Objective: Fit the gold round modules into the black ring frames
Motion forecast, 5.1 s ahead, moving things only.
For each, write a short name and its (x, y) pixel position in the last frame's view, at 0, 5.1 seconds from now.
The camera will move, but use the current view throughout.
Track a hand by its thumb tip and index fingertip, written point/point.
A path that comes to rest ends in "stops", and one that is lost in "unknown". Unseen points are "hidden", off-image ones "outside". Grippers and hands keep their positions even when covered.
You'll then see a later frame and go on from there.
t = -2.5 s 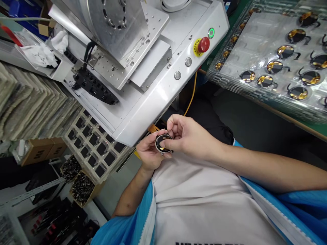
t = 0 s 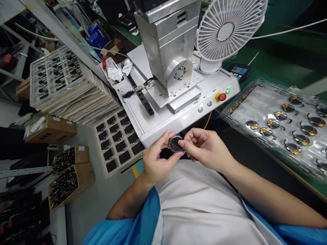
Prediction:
right hand: (175, 145)/(187, 148) (193, 153)/(193, 156)

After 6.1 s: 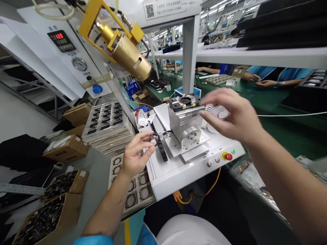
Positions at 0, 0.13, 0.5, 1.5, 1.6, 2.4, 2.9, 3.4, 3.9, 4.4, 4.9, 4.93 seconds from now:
black ring frame: (185, 100) (185, 98) (201, 84) (236, 169) (231, 179) (210, 196) (212, 210) (207, 209) (201, 205) (195, 201) (211, 215) (210, 215)
gold round module: (269, 191) (269, 191) (269, 191) (269, 191) (269, 191) (271, 189) (231, 195) (211, 182) (207, 187) (196, 172) (209, 178) (210, 178)
black ring frame: (153, 140) (160, 125) (175, 101) (183, 98) (183, 98) hidden hidden hidden hidden hidden hidden hidden
left hand: (153, 147)/(156, 146) (159, 134)/(161, 134) (184, 100)/(185, 102) (197, 190)/(197, 180) (204, 195)/(203, 183) (213, 202)/(209, 185) (213, 219)/(219, 193) (209, 227)/(205, 182) (203, 219)/(202, 181) (200, 217)/(192, 175) (216, 229)/(208, 186) (216, 230)/(207, 185)
right hand: (201, 115)/(201, 111) (187, 104)/(183, 100) (199, 92)/(199, 84) (229, 173)/(228, 156) (224, 185)/(221, 165) (270, 190)/(272, 187) (231, 196)/(229, 198) (214, 179)/(207, 174) (209, 186)/(209, 191) (207, 147)/(214, 148) (208, 179)/(203, 179) (209, 179)/(204, 179)

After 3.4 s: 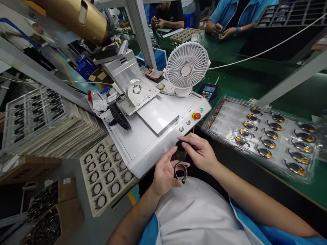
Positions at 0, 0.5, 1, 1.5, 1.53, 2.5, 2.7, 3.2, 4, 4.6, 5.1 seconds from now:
black ring frame: (180, 171) (175, 170) (170, 170) (186, 174) (185, 174) (171, 162) (173, 164) (173, 165) (172, 164) (162, 160) (166, 160)
gold round module: (180, 147) (178, 154) (167, 144) (179, 144) (180, 144) (179, 158) (175, 163) (174, 165) (172, 164) (162, 160) (166, 160)
left hand: (181, 187)/(177, 148) (176, 182)/(174, 149) (173, 182)/(164, 147) (191, 182)/(180, 151) (191, 183)/(178, 151) (172, 172)/(166, 155) (175, 175)/(166, 157) (175, 176)/(166, 158) (175, 175)/(165, 159) (166, 167)/(160, 154) (173, 167)/(156, 148)
right hand: (183, 144)/(177, 141) (180, 151)/(180, 155) (175, 115)/(182, 113) (177, 145)/(175, 147) (178, 145)/(176, 147) (175, 160)/(181, 159) (171, 167)/(180, 161) (172, 166)/(176, 157) (166, 167)/(175, 162) (169, 132)/(178, 133) (169, 140)/(177, 143)

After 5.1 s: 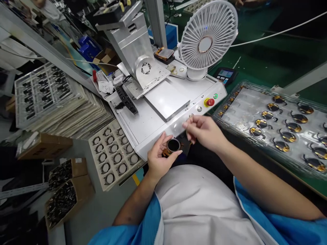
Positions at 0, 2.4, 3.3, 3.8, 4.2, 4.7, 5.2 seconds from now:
black ring frame: hidden (133, 4) (225, 86) (207, 112) (207, 110) (191, 150) (184, 153)
black ring frame: hidden (113, 118) (133, 4) hidden hidden hidden hidden
left hand: (180, 152)/(164, 132) (112, 129)/(114, 128) (159, 45)/(140, 12) unknown

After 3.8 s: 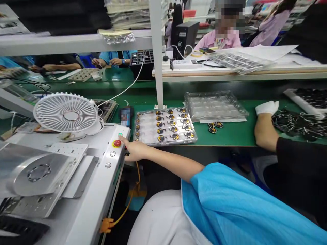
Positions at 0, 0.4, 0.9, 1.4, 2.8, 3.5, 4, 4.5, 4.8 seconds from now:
black ring frame: (126, 152) (125, 151) (121, 209) (124, 215) (113, 231) (111, 242) (122, 226) (127, 224) (104, 238)
gold round module: (158, 113) (158, 113) (158, 113) (158, 115) (111, 209) (89, 220) (105, 199) (110, 202) (108, 216)
right hand: (124, 159)/(118, 139) (123, 159)/(120, 136) (126, 235)/(110, 198) (159, 116)/(159, 115) (114, 203)/(114, 212) (94, 186)/(106, 180) (97, 210)/(105, 205) (100, 218)/(114, 202) (100, 228)/(116, 211)

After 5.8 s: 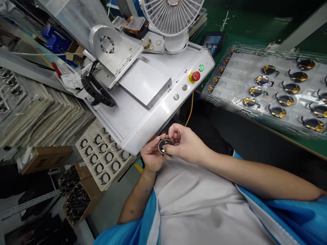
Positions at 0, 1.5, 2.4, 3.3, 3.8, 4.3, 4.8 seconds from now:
black ring frame: (166, 146) (155, 142) (154, 133) (284, 91) hidden hidden hidden
gold round module: (166, 146) (155, 142) (154, 133) (284, 91) hidden hidden hidden
black ring frame: hidden hidden hidden hidden (97, 142) (78, 145) outside
left hand: (172, 159)/(157, 139) (160, 150)/(148, 136) (164, 139)/(142, 121) (162, 145)/(151, 132) (101, 143)/(99, 138) (79, 147)/(81, 146) outside
right hand: (164, 150)/(170, 138) (151, 143)/(162, 137) (150, 138)/(163, 136) (250, 101)/(259, 104) (246, 63)/(218, 58) unknown

